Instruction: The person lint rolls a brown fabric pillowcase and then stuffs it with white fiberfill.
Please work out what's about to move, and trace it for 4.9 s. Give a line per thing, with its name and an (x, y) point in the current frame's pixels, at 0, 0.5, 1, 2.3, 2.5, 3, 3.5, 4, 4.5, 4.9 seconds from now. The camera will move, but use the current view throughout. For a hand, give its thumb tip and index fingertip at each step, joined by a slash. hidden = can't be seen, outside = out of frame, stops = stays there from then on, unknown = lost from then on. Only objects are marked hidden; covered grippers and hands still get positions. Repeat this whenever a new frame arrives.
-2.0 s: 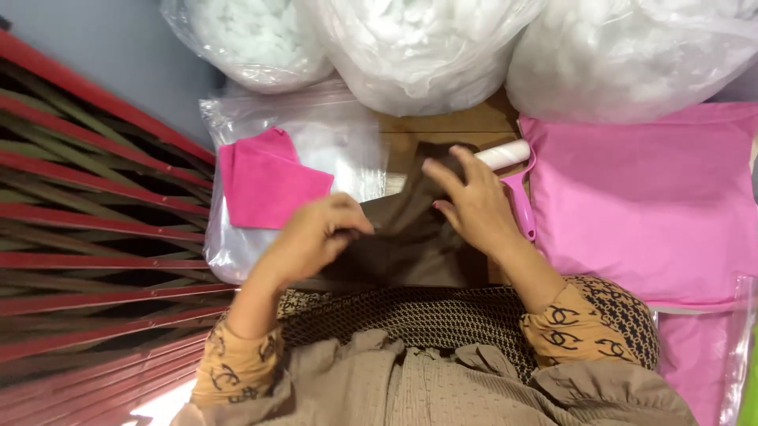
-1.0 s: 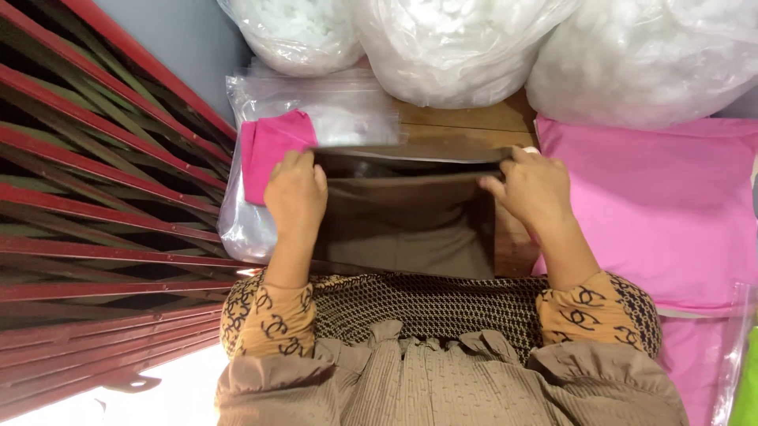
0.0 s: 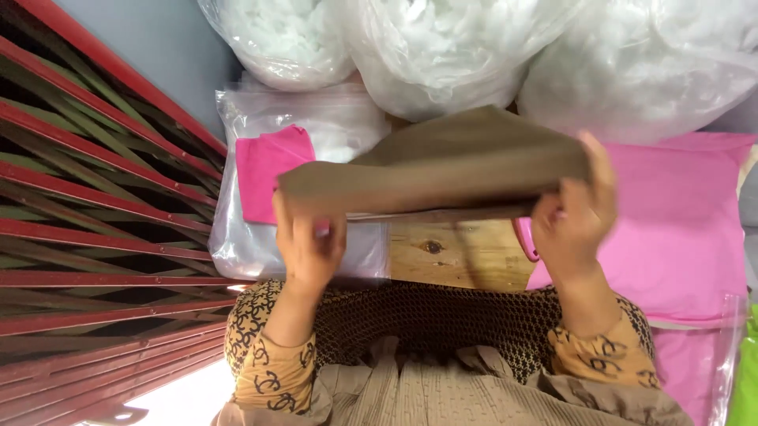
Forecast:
brown fabric pillowcase: (438, 172) (436, 197) (431, 190) (450, 207) (437, 207) (443, 205) (460, 197) (438, 204) (445, 205) (446, 209)
left hand: (333, 215)/(313, 185) (356, 226)/(363, 191) (364, 220)/(357, 174) (351, 199)/(359, 192) (341, 195)/(349, 189) (350, 201)/(346, 171) (350, 191)/(354, 183) (332, 181)/(340, 177) (361, 214)/(361, 211) (351, 194)/(353, 190)
right hand: (556, 186)/(552, 177) (518, 189)/(529, 153) (534, 185)/(522, 177) (577, 168)/(535, 167) (518, 228)/(516, 183) (552, 183)/(530, 177) (594, 174)/(555, 154) (532, 189)/(531, 181) (536, 177)/(527, 160) (532, 201)/(521, 166)

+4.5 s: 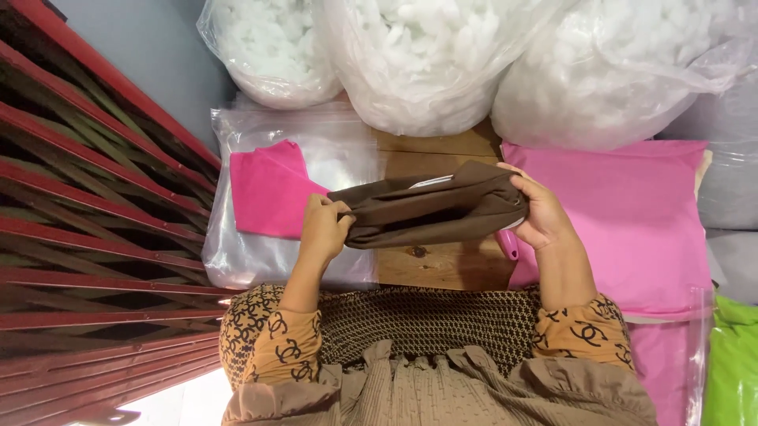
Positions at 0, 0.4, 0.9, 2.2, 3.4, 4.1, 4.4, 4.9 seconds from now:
brown fabric pillowcase: (429, 208) (430, 212) (425, 214) (426, 213) (430, 212) (445, 221) (445, 224) (433, 215)
left hand: (350, 220)/(350, 217) (341, 202)/(342, 197) (342, 218)/(344, 203) (340, 216)/(358, 219) (374, 241)/(367, 199) (381, 245)/(386, 202) (374, 234)/(389, 209) (348, 230)/(357, 212)
right hand: (511, 180)/(502, 165) (507, 201)/(496, 170) (515, 184)/(507, 186) (505, 194)/(513, 171) (493, 229)/(488, 205) (498, 252)/(509, 226) (509, 236)/(515, 213) (507, 221)/(504, 190)

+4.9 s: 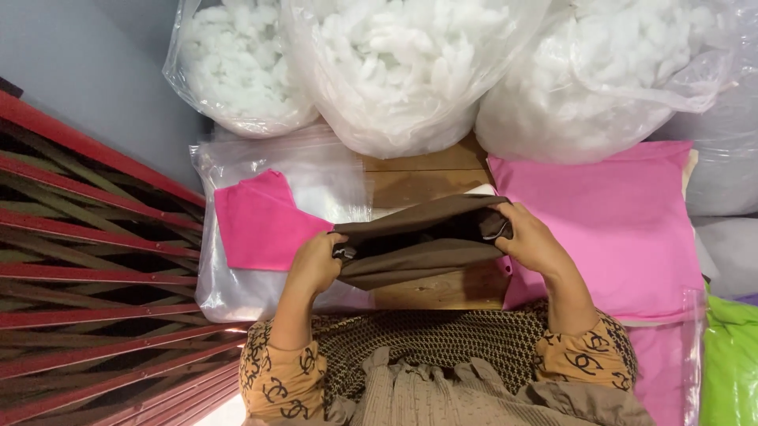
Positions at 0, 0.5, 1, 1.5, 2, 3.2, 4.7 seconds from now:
brown fabric pillowcase: (420, 240) (418, 251) (435, 240) (428, 228) (421, 235) (407, 248) (410, 246)
pink lint roller: (482, 192) (482, 192) (482, 192) (482, 192) (482, 192) (482, 192) (477, 206)
left hand: (337, 262)/(345, 241) (368, 268)/(362, 259) (350, 247)/(356, 228) (320, 228)/(324, 216) (354, 271)/(354, 240) (347, 265)/(354, 249) (422, 247)/(422, 237)
right hand: (495, 243)/(490, 210) (468, 237)/(472, 228) (510, 220)/(506, 207) (526, 208)/(520, 194) (486, 226)/(472, 213) (448, 225)/(449, 229) (493, 221)/(493, 213)

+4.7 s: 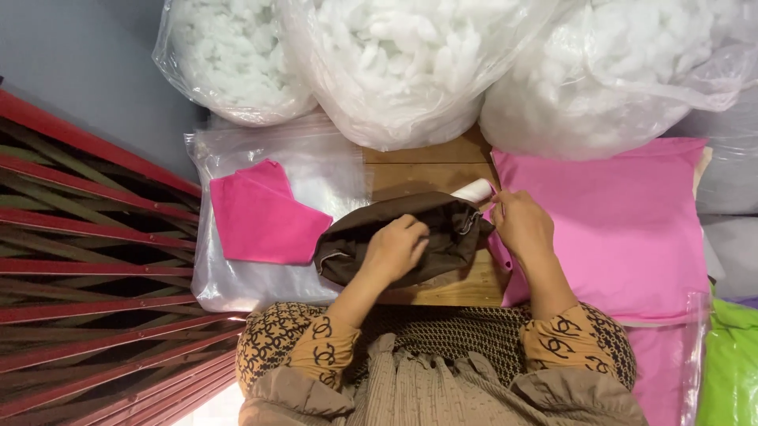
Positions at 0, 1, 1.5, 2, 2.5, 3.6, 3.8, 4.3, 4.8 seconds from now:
pink lint roller: (478, 199) (472, 178) stops
clump of white fiberfill: hidden hidden hidden hidden hidden hidden hidden (419, 89) (426, 117)
left hand: (421, 240)/(421, 230) (386, 249)/(386, 240) (364, 264)/(365, 228) (407, 187)/(403, 155) (383, 72)/outside (362, 5)/outside (379, 43)/outside (395, 111)/(395, 93) (391, 122)/(392, 112)
right hand: (495, 214)/(495, 206) (444, 222)/(444, 214) (444, 248)/(436, 204) (426, 179)/(422, 146) (404, 67)/outside (426, 33)/outside (437, 23)/outside (442, 110)/(436, 81) (448, 124)/(451, 83)

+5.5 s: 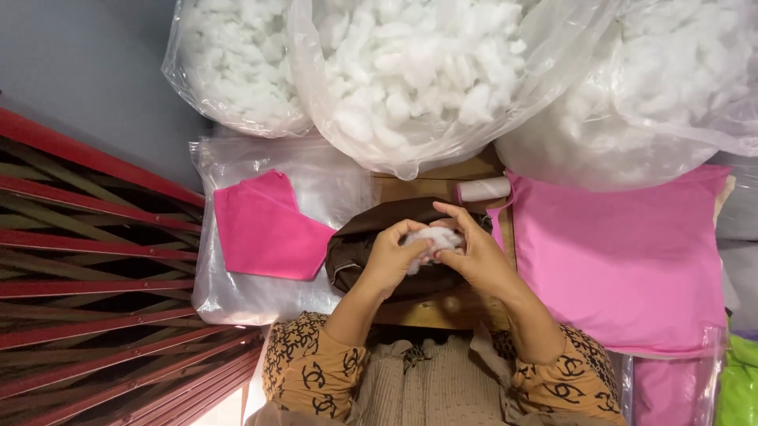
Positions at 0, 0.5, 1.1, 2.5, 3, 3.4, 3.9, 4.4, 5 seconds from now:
clump of white fiberfill: (431, 243) (424, 237) (424, 241) (417, 248) (413, 241) (410, 252) (413, 248) (410, 254) (410, 254)
left hand: (433, 242)/(428, 226) (416, 239)/(414, 243) (389, 246)/(388, 249) (389, 255)/(392, 253) (399, 244)/(400, 245) (396, 253)/(400, 247) (405, 290)/(407, 257) (396, 265)/(391, 220) (432, 123)/(433, 63)
right hand: (436, 255)/(433, 206) (441, 243)/(442, 213) (458, 247)/(444, 225) (425, 257)/(421, 250) (428, 256)/(421, 220) (416, 260)/(410, 237) (427, 280)/(418, 239) (425, 277)/(415, 220) (449, 121)/(454, 67)

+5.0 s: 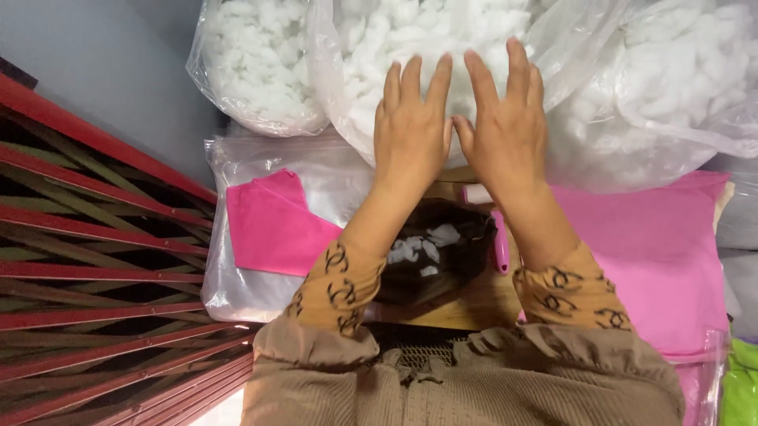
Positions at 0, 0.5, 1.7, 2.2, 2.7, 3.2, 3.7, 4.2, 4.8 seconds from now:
clump of white fiberfill: hidden (454, 19) (409, 225) (423, 240) (416, 236) (406, 240) (405, 236) (409, 240) (422, 235)
left hand: (442, 121)/(445, 62) (423, 26)/(431, 3) (408, 231)/(403, 217) (429, 245)/(426, 225) (386, 239)/(386, 231) (404, 253)/(409, 219) (385, 244)/(391, 221) (412, 253)/(411, 229) (383, 247)/(383, 242)
right hand: (458, 119)/(465, 67) (492, 26)/(485, 0) (441, 247)/(435, 245) (453, 253)/(454, 268) (459, 244)/(463, 269) (424, 253)/(427, 217) (452, 242)/(451, 230) (419, 245)/(419, 227) (469, 233)/(471, 217)

